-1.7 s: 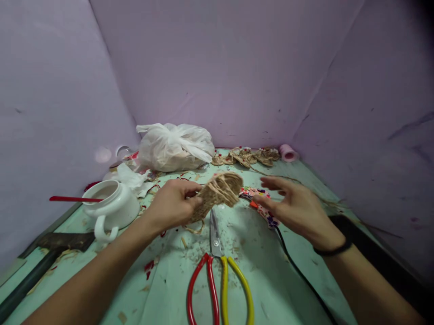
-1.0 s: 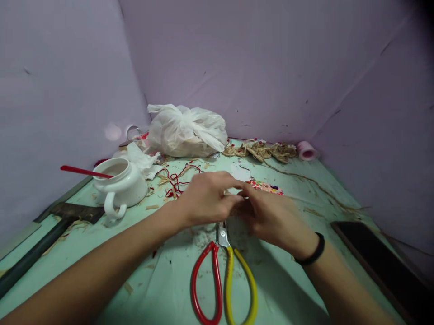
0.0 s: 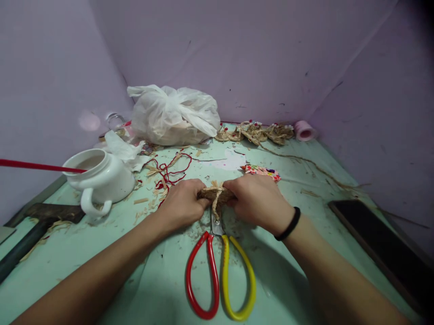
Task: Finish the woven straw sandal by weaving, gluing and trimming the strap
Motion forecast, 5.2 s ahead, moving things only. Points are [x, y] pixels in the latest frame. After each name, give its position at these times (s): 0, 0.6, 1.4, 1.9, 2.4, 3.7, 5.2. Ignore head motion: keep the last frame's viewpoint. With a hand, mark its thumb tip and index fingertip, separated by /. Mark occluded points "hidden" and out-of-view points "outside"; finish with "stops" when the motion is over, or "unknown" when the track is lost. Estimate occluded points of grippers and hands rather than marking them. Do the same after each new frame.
woven straw sandal: [220, 196] [218, 196] [224, 194] [220, 196] [217, 197] [230, 174] [211, 209]
left hand: [206, 202]/[206, 203] [204, 201]/[203, 204] [209, 202]/[204, 204] [209, 205]/[203, 208] [209, 205]/[203, 207] [216, 210]/[212, 202] [190, 210]/[199, 210]

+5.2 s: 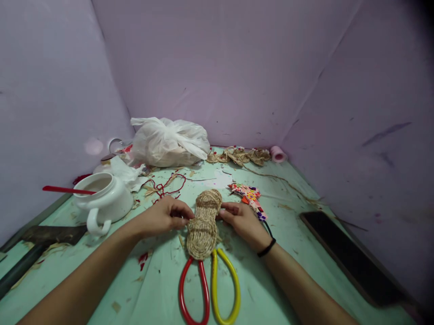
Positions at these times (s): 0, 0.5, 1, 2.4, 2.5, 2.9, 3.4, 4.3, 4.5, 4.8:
woven straw sandal: [205, 224] [206, 225] [205, 225] [212, 203] [210, 205] [213, 216] [223, 244] [213, 196] [219, 201] [212, 210]
left hand: [187, 225]/[195, 224] [187, 234]/[191, 231] [182, 233]/[178, 236] [208, 226]/[206, 223] [211, 230]/[212, 218] [178, 206]/[178, 196] [195, 219]/[192, 229] [194, 207]/[187, 200] [198, 213]/[193, 206] [201, 222]/[198, 216]
right hand: [215, 214]/[211, 213] [220, 237]/[217, 234] [229, 229]/[225, 230] [228, 223]/[224, 214] [224, 227]/[219, 218] [229, 224]/[233, 219] [259, 209]/[253, 210] [228, 193]/[236, 168] [228, 203]/[241, 178] [220, 210]/[216, 206]

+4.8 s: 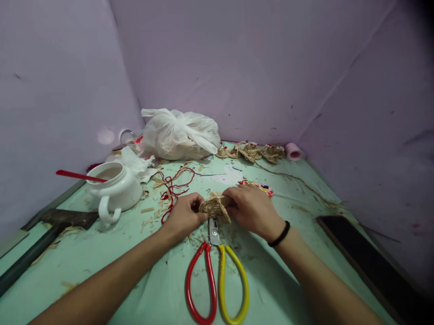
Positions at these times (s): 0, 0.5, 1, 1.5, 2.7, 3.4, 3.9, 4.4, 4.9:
woven straw sandal: [221, 206] [218, 206] [216, 209] [215, 210] [215, 209] [214, 205] [212, 194] [215, 174] [267, 212]
left hand: [209, 217]/[206, 210] [205, 214]/[208, 215] [204, 215]/[204, 218] [202, 217]/[203, 220] [202, 217]/[205, 218] [196, 212]/[199, 213] [189, 206]/[189, 198] [191, 200]/[186, 195] [219, 223]/[230, 248]
right hand: [230, 206]/[225, 202] [228, 209]/[228, 211] [228, 210]/[229, 212] [227, 211]/[226, 212] [225, 212]/[227, 215] [225, 210]/[222, 200] [214, 274]/[209, 265] [224, 217]/[223, 210] [258, 228]/[247, 212]

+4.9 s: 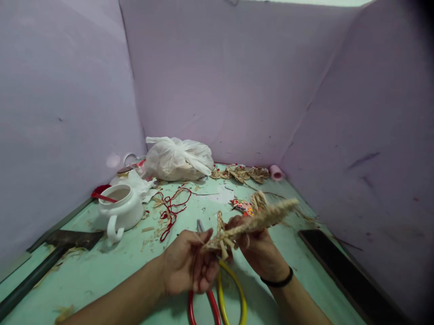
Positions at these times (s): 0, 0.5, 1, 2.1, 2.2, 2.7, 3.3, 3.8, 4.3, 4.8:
woven straw sandal: [251, 224] [260, 205] [261, 205] [243, 214] [244, 213] [244, 214] [252, 212] [244, 216] [246, 215] [253, 211]
red and yellow scissors: [211, 272] [210, 263] [165, 247] [173, 241] [173, 241] [170, 232] [189, 228] [195, 228] [194, 232] [185, 230]
left hand: [215, 235]/[224, 257] [234, 284]/[216, 252] [163, 261]/[164, 244] [104, 309]/[120, 277] [121, 283]/[133, 250] [163, 251]/[172, 222] [181, 239]/[193, 215] [184, 234]/[195, 216] [185, 241]/[196, 223] [184, 233]/[191, 215]
right hand: [243, 234]/[235, 224] [255, 207]/[253, 204] [260, 209]/[256, 205] [243, 217]/[240, 211] [245, 216]/[242, 211] [243, 219]/[239, 209] [246, 216]/[247, 212] [241, 222]/[238, 219] [243, 223]/[240, 220] [247, 217]/[248, 209]

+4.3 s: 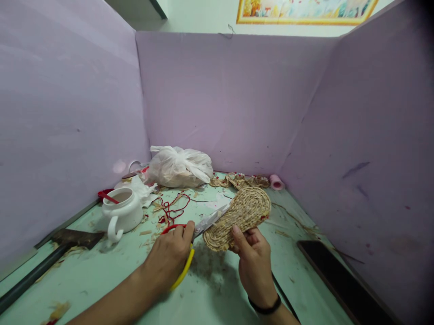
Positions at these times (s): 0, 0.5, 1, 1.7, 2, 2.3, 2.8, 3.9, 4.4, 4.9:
woven straw sandal: [237, 219] [244, 216] [243, 223] [246, 225] [248, 227] [245, 228] [230, 222] [216, 214] [242, 224] [259, 224]
red and yellow scissors: [189, 236] [180, 232] [188, 240] [189, 243] [190, 243] [191, 243] [171, 223] [175, 227] [183, 235] [194, 256]
left hand: [179, 244]/[191, 228] [178, 236]/[187, 219] [180, 248]/[194, 225] [182, 254]/[197, 226] [182, 255]/[196, 227] [182, 249]/[195, 226] [186, 229]/[185, 217] [186, 232]/[189, 219] [197, 240]/[199, 232] [191, 274]/[209, 253]
right hand: [233, 226]/[232, 225] [238, 221]/[240, 214] [227, 229]/[230, 220] [224, 230]/[226, 222] [223, 233]/[229, 221] [222, 233]/[227, 220] [223, 229]/[224, 223] [230, 225]/[233, 212] [235, 233]/[240, 226] [249, 233]/[255, 223]

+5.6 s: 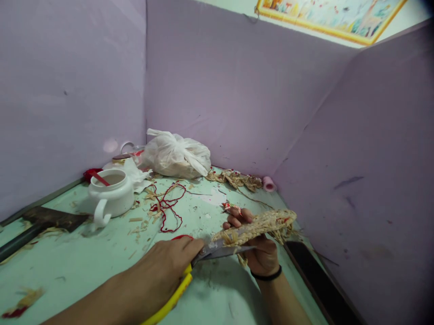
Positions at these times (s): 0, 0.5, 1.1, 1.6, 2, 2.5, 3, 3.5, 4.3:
woven straw sandal: [256, 227] [257, 227] [254, 225] [252, 227] [249, 227] [248, 224] [224, 226] [202, 246] [204, 249]
red and yellow scissors: [193, 255] [193, 255] [191, 254] [192, 252] [191, 252] [175, 228] [160, 209] stops
left hand: [184, 271]/[207, 261] [181, 265]/[201, 260] [185, 262]/[200, 256] [180, 267]/[201, 252] [178, 267]/[199, 256] [172, 233]/[179, 229] [179, 219]/[178, 220] [183, 251]/[190, 244] [187, 255]/[191, 258]
right hand: [249, 239]/[252, 224] [249, 239]/[252, 222] [245, 230]/[248, 215] [240, 240]/[246, 225] [240, 237]/[245, 225] [241, 231]/[246, 218] [222, 225]/[221, 216] [226, 249]/[226, 253] [212, 271]/[219, 263]

